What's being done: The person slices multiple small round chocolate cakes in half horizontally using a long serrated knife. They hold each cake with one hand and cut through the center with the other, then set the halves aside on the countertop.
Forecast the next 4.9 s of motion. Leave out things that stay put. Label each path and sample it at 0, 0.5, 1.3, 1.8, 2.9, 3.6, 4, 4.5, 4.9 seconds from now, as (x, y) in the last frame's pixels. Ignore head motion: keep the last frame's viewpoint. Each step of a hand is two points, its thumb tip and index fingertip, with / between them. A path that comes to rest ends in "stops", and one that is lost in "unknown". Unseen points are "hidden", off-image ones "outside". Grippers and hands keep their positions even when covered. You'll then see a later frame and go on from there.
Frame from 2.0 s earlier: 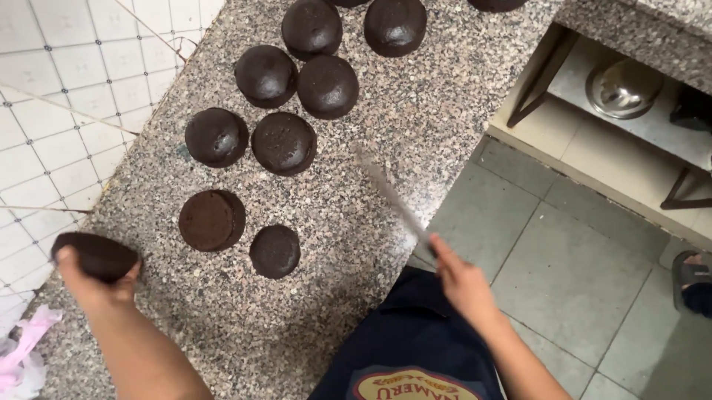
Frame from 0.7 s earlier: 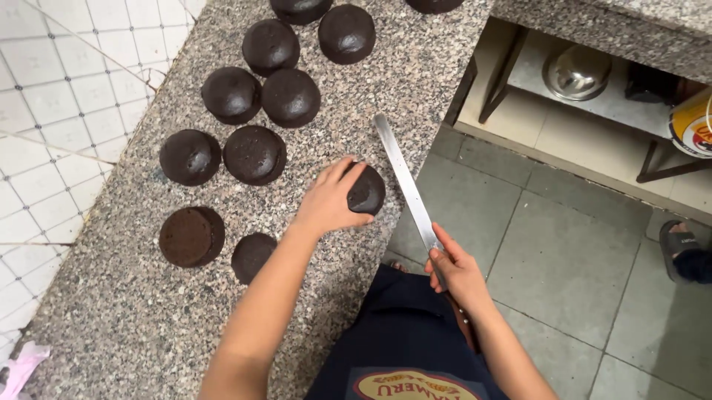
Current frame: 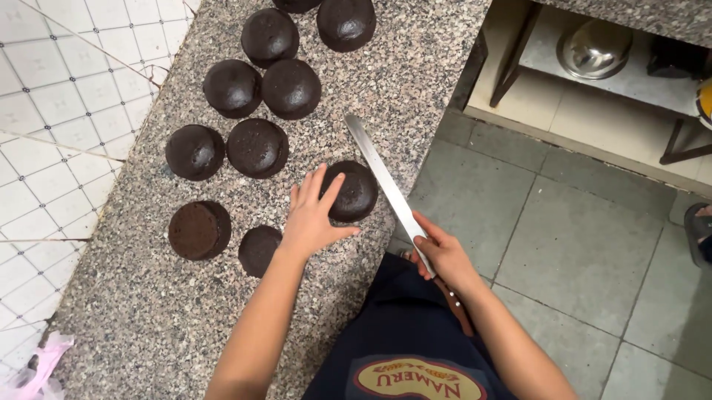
long serrated knife: (406, 218) (399, 212) (400, 206) (391, 202) (405, 237) (421, 239) (393, 210) (413, 215) (421, 228)
small round chocolate cake: (349, 191) (350, 190) (350, 191) (349, 190) (348, 186) (349, 186) (348, 181) (356, 181) (352, 175)
left hand: (357, 231)/(338, 174) (363, 224)/(352, 173) (364, 222)/(349, 173) (364, 221)/(350, 174) (375, 211)/(347, 171) (364, 216)/(342, 167) (367, 211)/(341, 166) (382, 222)/(337, 181) (369, 204)/(345, 160)
right hand: (418, 239)/(412, 214) (408, 231)/(403, 207) (410, 226)/(406, 201) (398, 218)/(395, 193) (417, 259)/(412, 233) (431, 257)/(421, 230) (403, 228)/(396, 202) (424, 240)/(418, 213) (433, 248)/(424, 219)

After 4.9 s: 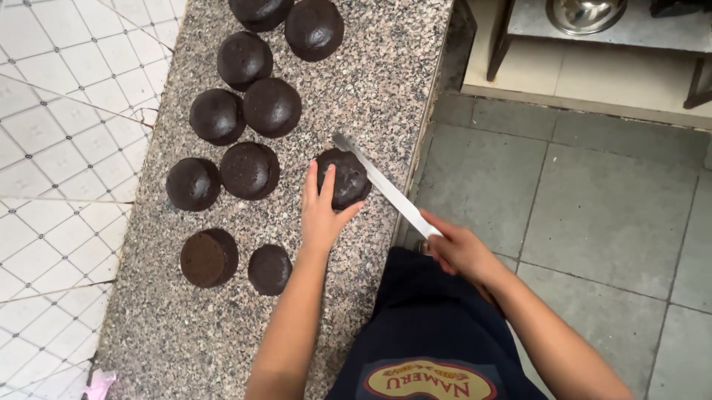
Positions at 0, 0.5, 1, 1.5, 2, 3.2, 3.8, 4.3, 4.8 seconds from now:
long serrated knife: (418, 221) (390, 210) (420, 216) (434, 237) (395, 213) (436, 247) (449, 218) (417, 225) (403, 226)
small round chocolate cake: (342, 179) (338, 176) (345, 167) (341, 162) (340, 161) (345, 155) (345, 157) (343, 199) (341, 204)
domed chocolate cake top slice: hidden hidden hidden hidden hidden (257, 251) (271, 257) stops
left hand: (364, 204)/(333, 165) (363, 201)/(328, 165) (381, 210)/(335, 177) (361, 188)/(329, 154) (361, 187)/(328, 152) (256, 268)/(244, 249) (355, 134)/(342, 110) (326, 184)/(315, 196) (363, 239)/(345, 192)
right hand: (432, 239)/(420, 211) (405, 230)/(393, 203) (432, 237)/(423, 209) (443, 254)/(433, 226) (404, 229)/(396, 201) (460, 274)/(449, 253) (459, 246)/(457, 215) (428, 245)/(421, 217) (412, 241)/(405, 215)

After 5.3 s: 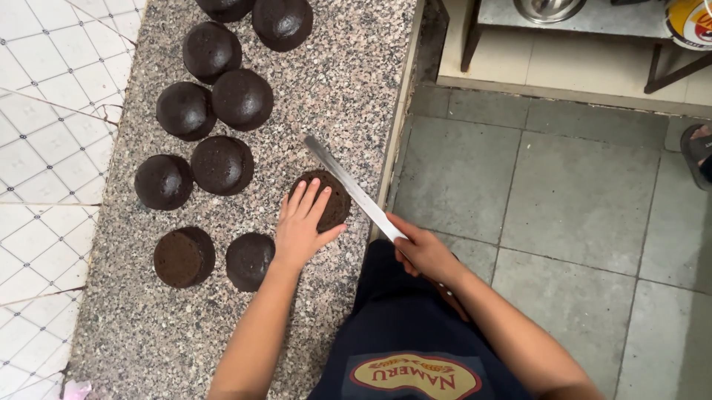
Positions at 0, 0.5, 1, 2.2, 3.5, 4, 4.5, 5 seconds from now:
long serrated knife: (386, 226) (370, 212) (386, 213) (397, 235) (395, 241) (391, 200) (380, 212) (382, 240)
small round chocolate cake: (320, 201) (321, 200) (324, 195) (322, 195) (321, 189) (320, 181) stops
left hand: (344, 228)/(327, 188) (350, 223)/(329, 189) (358, 230)/(326, 193) (357, 222)/(320, 190) (350, 217)/(318, 183) (335, 208)/(310, 173) stops
right hand: (399, 242)/(388, 215) (382, 229)/(371, 203) (400, 229)/(389, 203) (414, 252)/(401, 227) (412, 257)/(400, 232) (406, 215)/(392, 189) (397, 229)/(383, 204) (395, 253)/(384, 228)

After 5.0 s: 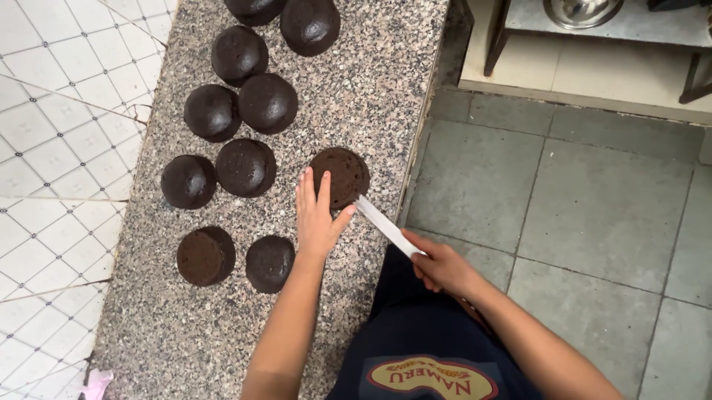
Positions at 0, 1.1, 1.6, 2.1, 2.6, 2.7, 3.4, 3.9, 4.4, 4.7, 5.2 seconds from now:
long serrated knife: (400, 242) (420, 261) (410, 253) (407, 253) (420, 239) (421, 236) (380, 248) (451, 191) (410, 202) (408, 199) (420, 219)
small round chocolate cake: (338, 178) (365, 170) (208, 251) (203, 260) (192, 266) stops
small round chocolate cake: (188, 181) (188, 181) (188, 181) (188, 181) (189, 180) (188, 179) (156, 182) (346, 182) (354, 184) stops
left hand: (354, 206)/(326, 172) (354, 177)/(337, 164) (182, 268)/(189, 254) (172, 267)/(159, 282) (192, 161)/(146, 162) (210, 161)/(157, 159) (124, 200)/(145, 177) (374, 205)/(322, 154) (367, 215)/(326, 179) (377, 221)/(346, 167) (378, 215)/(354, 169)
right hand: (414, 256)/(402, 230) (446, 279)/(428, 257) (435, 269)/(422, 249) (432, 270)/(421, 251) (443, 260)/(433, 239) (444, 259)/(434, 237) (419, 258)/(396, 234) (461, 222)/(460, 191) (417, 222)/(415, 193) (415, 218)/(412, 191) (430, 238)/(423, 208)

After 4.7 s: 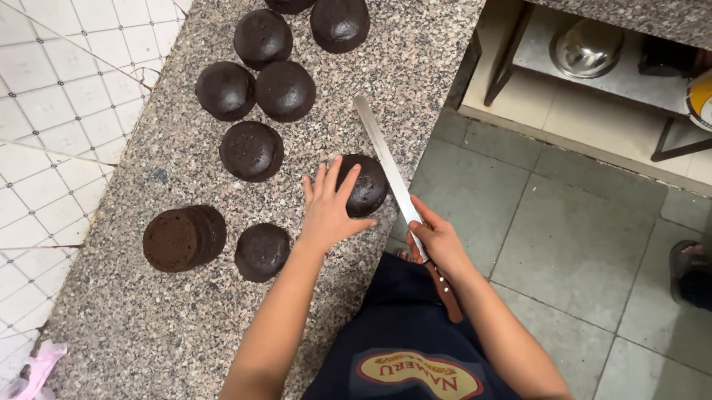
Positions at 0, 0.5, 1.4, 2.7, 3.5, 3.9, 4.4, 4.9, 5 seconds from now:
long serrated knife: (406, 206) (416, 226) (413, 234) (409, 245) (417, 231) (396, 216) (386, 219) (421, 252) (422, 249)
small round chocolate cake: (358, 184) (358, 184) (355, 185) (349, 169) (353, 152) stops
left hand: (373, 223)/(352, 165) (374, 217)/(359, 167) (380, 209)/(340, 169) (378, 194)/(337, 157) (373, 181)/(340, 142) (369, 182)/(342, 142) (369, 182)/(334, 145) (294, 201)/(283, 183) (276, 200)/(279, 186)
right hand: (411, 225)/(411, 198) (423, 246)/(420, 216) (425, 254)/(418, 226) (421, 266)/(414, 238) (428, 252)/(421, 222) (408, 237)/(400, 206) (398, 232)/(386, 203) (441, 279)/(430, 255) (445, 279)/(432, 254)

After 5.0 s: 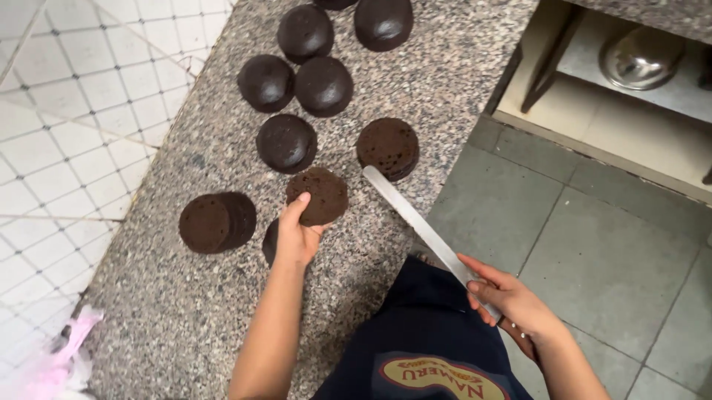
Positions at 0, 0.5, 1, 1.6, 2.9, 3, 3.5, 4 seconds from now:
long serrated knife: (447, 256) (444, 252) (447, 249) (465, 240) (426, 216) (427, 216) (424, 214) (434, 235)
small round chocolate cake: (388, 149) (388, 149) (388, 149) (388, 149) (383, 192) stops
domed chocolate cake top slice: (317, 197) (287, 210) (293, 236) (286, 245) stops
left hand: (307, 195)/(310, 181) (244, 213)/(292, 188) (315, 247)/(293, 223) (368, 182)/(359, 162) (391, 229)/(390, 185) stops
right hand: (469, 288)/(458, 261) (464, 285)/(455, 259) (463, 276)/(456, 245) (472, 265)/(471, 235) (433, 237)/(433, 210) (433, 236)/(433, 209) (432, 236)/(432, 209) (440, 252)/(438, 224)

